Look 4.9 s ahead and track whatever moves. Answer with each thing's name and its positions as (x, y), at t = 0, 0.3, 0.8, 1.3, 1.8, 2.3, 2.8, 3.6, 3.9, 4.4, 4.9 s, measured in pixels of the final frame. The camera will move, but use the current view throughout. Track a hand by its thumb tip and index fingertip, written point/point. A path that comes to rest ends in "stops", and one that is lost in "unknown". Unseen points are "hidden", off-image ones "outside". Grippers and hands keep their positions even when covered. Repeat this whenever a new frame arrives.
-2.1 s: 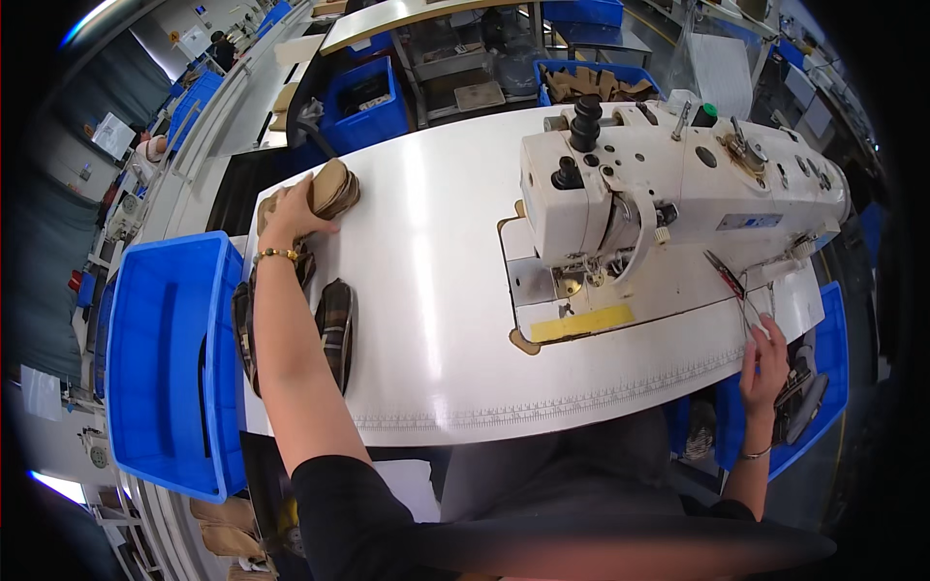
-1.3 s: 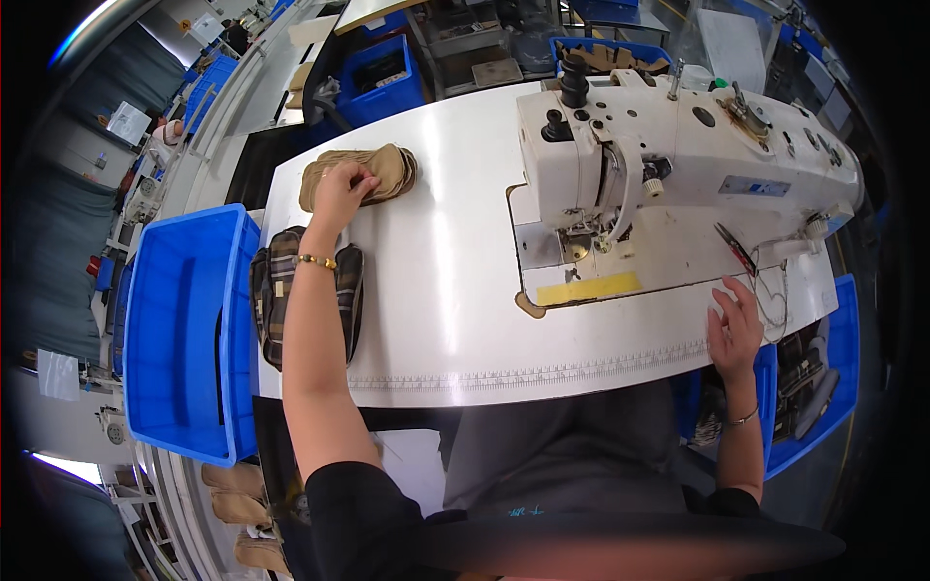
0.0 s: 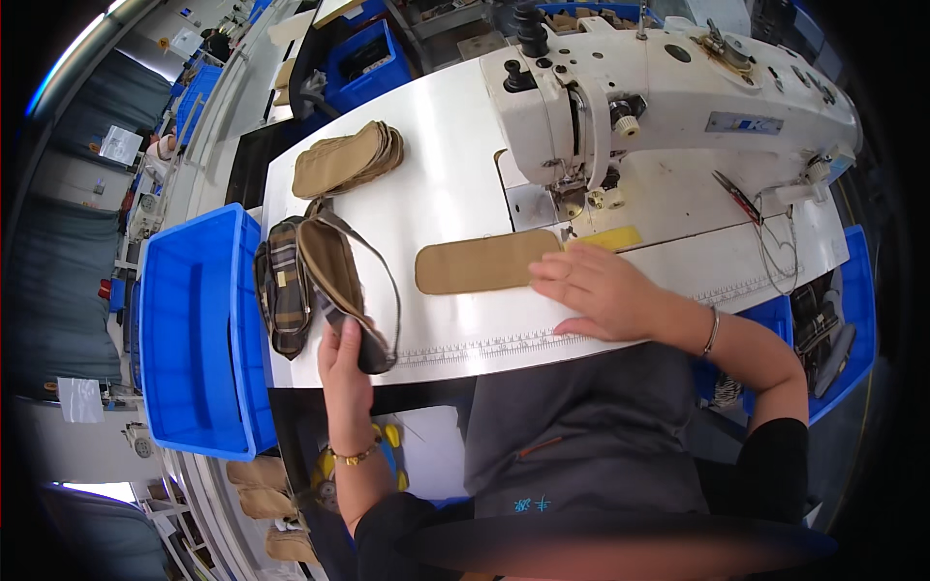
tan oblong fabric panel: (488, 263) (488, 263) (488, 263) (488, 263) (488, 263) (488, 263) (496, 261) (486, 253) (470, 248) stops
plaid zippered pouch: (341, 290) (401, 326) (500, 390) (512, 374) (504, 370) (503, 368) (478, 342) (487, 267) (494, 272) stops
left hand: (352, 321)/(354, 312) (468, 370)/(429, 306) (475, 355)/(502, 368) (489, 323)/(500, 356) (534, 378)/(523, 367) (523, 376)/(518, 368) (486, 300)/(481, 304) (521, 220)/(521, 210) (529, 224)/(527, 212) (531, 226)/(526, 213) (536, 229)/(526, 217)
right hand: (559, 338)/(536, 283) (493, 389)/(482, 352) (537, 370)/(529, 360) (529, 403)/(528, 388) (523, 360)/(524, 359) (521, 352)/(523, 351) (561, 286)/(553, 263) (565, 266)/(565, 254) (565, 269)/(566, 256) (571, 281)/(560, 259) (571, 286)/(558, 262)

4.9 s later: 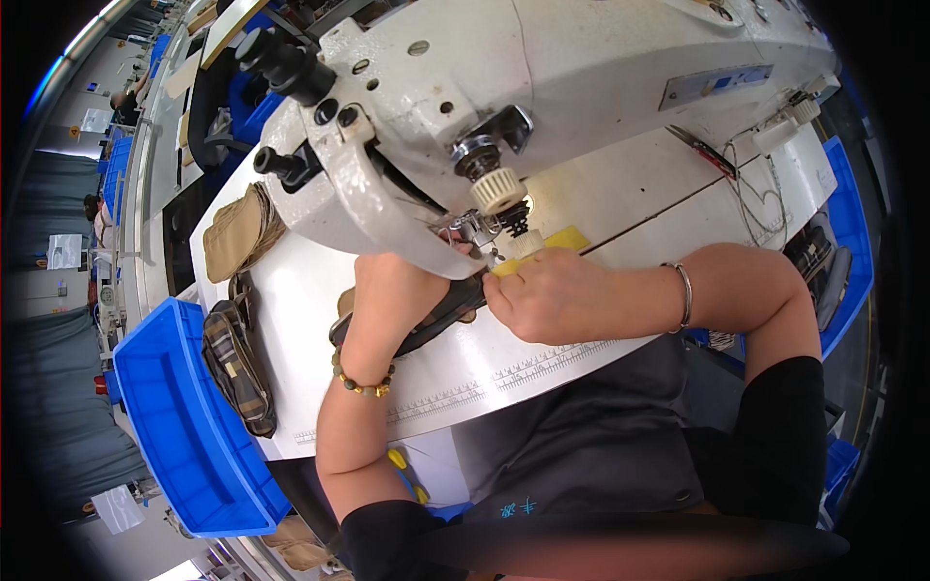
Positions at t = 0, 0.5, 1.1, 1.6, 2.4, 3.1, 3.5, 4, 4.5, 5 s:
tan oblong fabric panel: (392, 292) (390, 275) (383, 257) (379, 254) (372, 254) (373, 257) (378, 264) hidden hidden hidden
plaid zippered pouch: (433, 311) (421, 297) (406, 286) (384, 285) (382, 280) (389, 279) (405, 289) (417, 307) (438, 327) (425, 320)
left hand: (460, 249)/(446, 236) (440, 220)/(428, 215) (421, 209)/(416, 199) (459, 256)/(454, 232) (454, 235)/(443, 227) (459, 242)/(439, 231) (455, 235)/(436, 223) (464, 231)/(432, 209) (460, 228)/(436, 229) (446, 227)/(424, 228)
right hand: (515, 306)/(494, 283) (513, 277)/(517, 268) (518, 257)/(480, 237) (486, 240)/(493, 227) (510, 245)/(518, 233) (522, 262)/(490, 248) (513, 265)/(517, 259) (513, 263)/(517, 258) (517, 274)/(521, 267) (510, 280)/(509, 269)

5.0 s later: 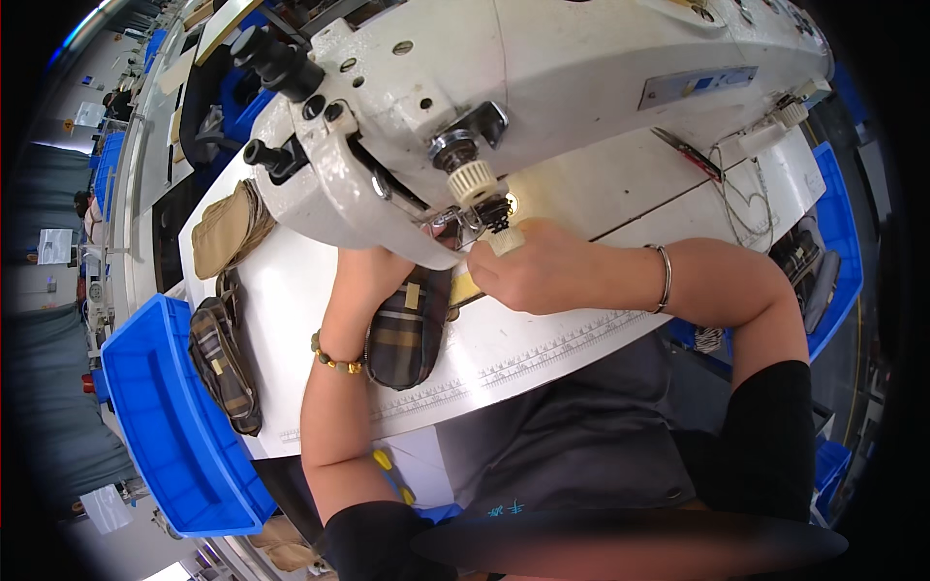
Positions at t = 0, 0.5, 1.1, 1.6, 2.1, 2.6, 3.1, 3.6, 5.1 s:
plaid zippered pouch: (410, 320) (407, 316) (430, 323) (436, 324) (458, 318) (460, 311) (451, 285) (456, 279) (449, 256)
left hand: (432, 228)/(410, 229) (437, 226)/(417, 220) (439, 229)/(411, 226) (435, 229)/(415, 237) (438, 278)/(456, 248) (436, 274)/(456, 247) (458, 374)/(476, 293) (454, 340)/(481, 297) (452, 310)/(469, 273)
right hand: (494, 280)/(493, 270) (487, 278)/(473, 268) (494, 283)/(474, 269) (497, 333)/(488, 314) (501, 319)/(504, 303) (503, 310)/(503, 294) (511, 326)/(510, 306) (520, 354)/(520, 336) (507, 314)/(511, 300)

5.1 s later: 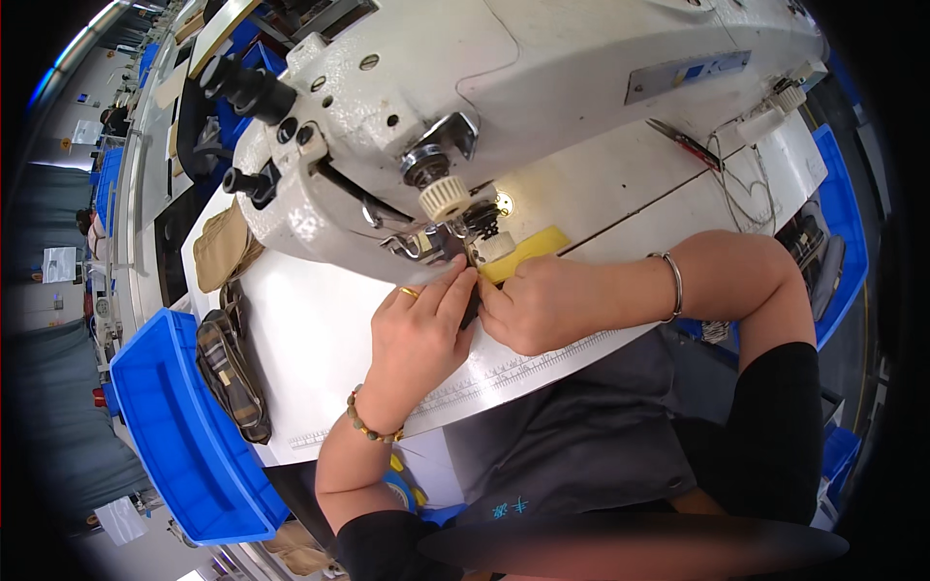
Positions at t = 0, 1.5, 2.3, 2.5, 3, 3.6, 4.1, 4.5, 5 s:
plaid zippered pouch: (448, 259) (452, 266) (440, 265) (439, 263) (430, 257) (451, 255) (454, 257) (446, 235) (435, 251)
left hand: (453, 313)/(468, 276) (426, 260)/(427, 239) (429, 261)/(409, 250) (428, 256)/(410, 245) (451, 274)/(432, 275) (449, 269)/(442, 249) (456, 277)/(450, 252) (444, 248)/(431, 235) (431, 239)/(426, 218)
right hand: (509, 314)/(513, 301) (486, 254)/(479, 248) (475, 255)/(497, 235) (482, 253)/(492, 243) (486, 254)/(494, 249) (513, 260)/(517, 252) (511, 280)/(519, 271) (496, 252)/(487, 248) (480, 249)/(504, 232)

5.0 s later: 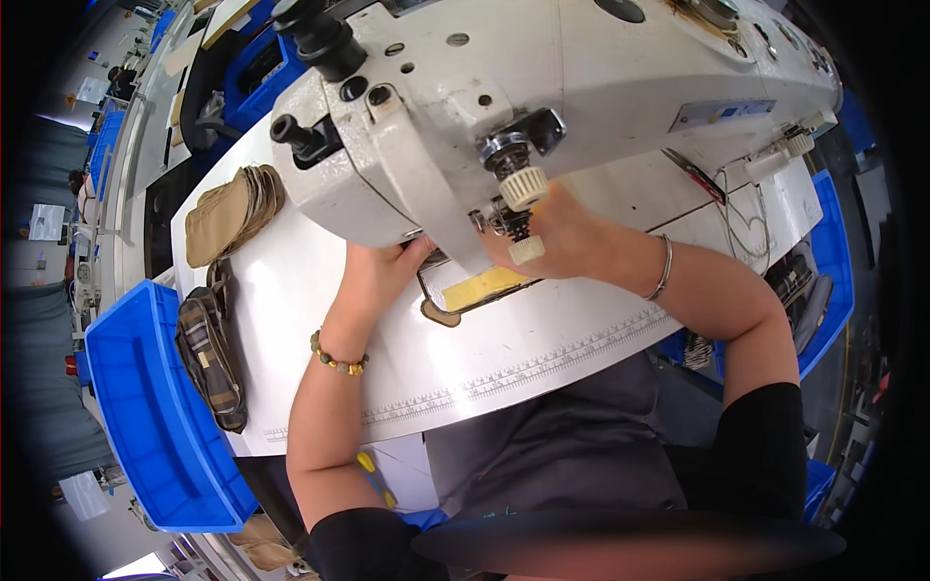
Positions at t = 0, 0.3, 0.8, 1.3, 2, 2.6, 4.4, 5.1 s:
plaid zippered pouch: (437, 251) (441, 249) (434, 251) (432, 251) (447, 249) (446, 245) (368, 277) (403, 276)
left hand: (434, 239)/(432, 217) (447, 235)/(436, 224) (447, 246)/(442, 232) (452, 242)/(438, 230) (440, 247)/(422, 224) (443, 238)/(420, 212) (434, 267)/(445, 246) (400, 256)/(416, 239)
right hand: (484, 254)/(509, 239) (475, 247)/(483, 241) (512, 263)/(514, 255) (504, 262)/(502, 253) (501, 258)/(508, 250) (505, 258)/(508, 252) (501, 272)/(505, 270) (498, 292)/(493, 284)

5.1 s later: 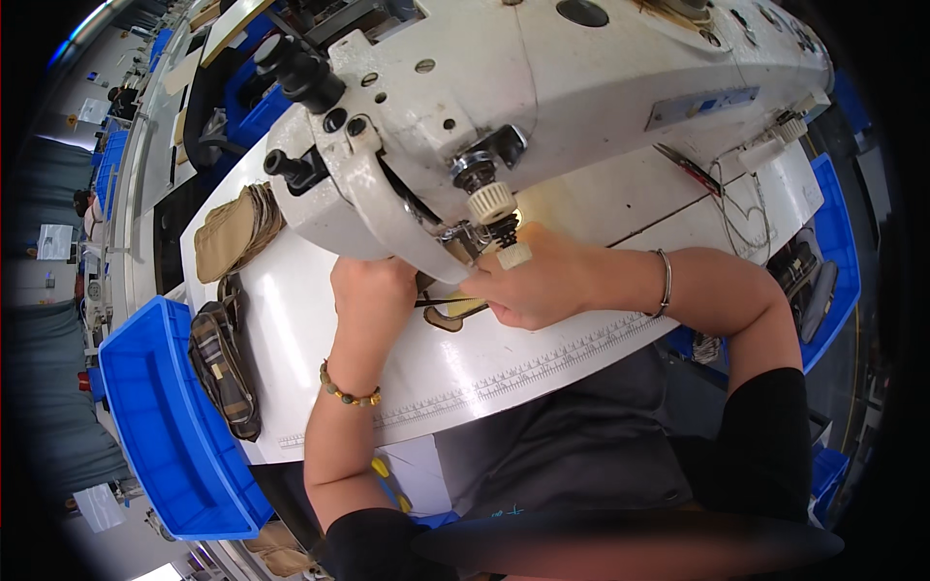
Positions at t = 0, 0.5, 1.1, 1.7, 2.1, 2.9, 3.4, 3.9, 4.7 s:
tan oblong fabric panel: hidden hidden hidden hidden hidden hidden (431, 310) (457, 327) (449, 316)
plaid zippered pouch: (407, 283) (376, 289) (376, 288) (382, 294) (393, 301) (419, 316) (422, 317) (445, 331) (442, 325)
left hand: (403, 264)/(418, 247) (440, 274)/(450, 260) (433, 276)/(455, 255) (436, 268)/(444, 248) (434, 273)/(445, 252) (443, 272)/(445, 249) (419, 258)/(427, 245) (440, 274)/(460, 245) (415, 277)/(424, 285)

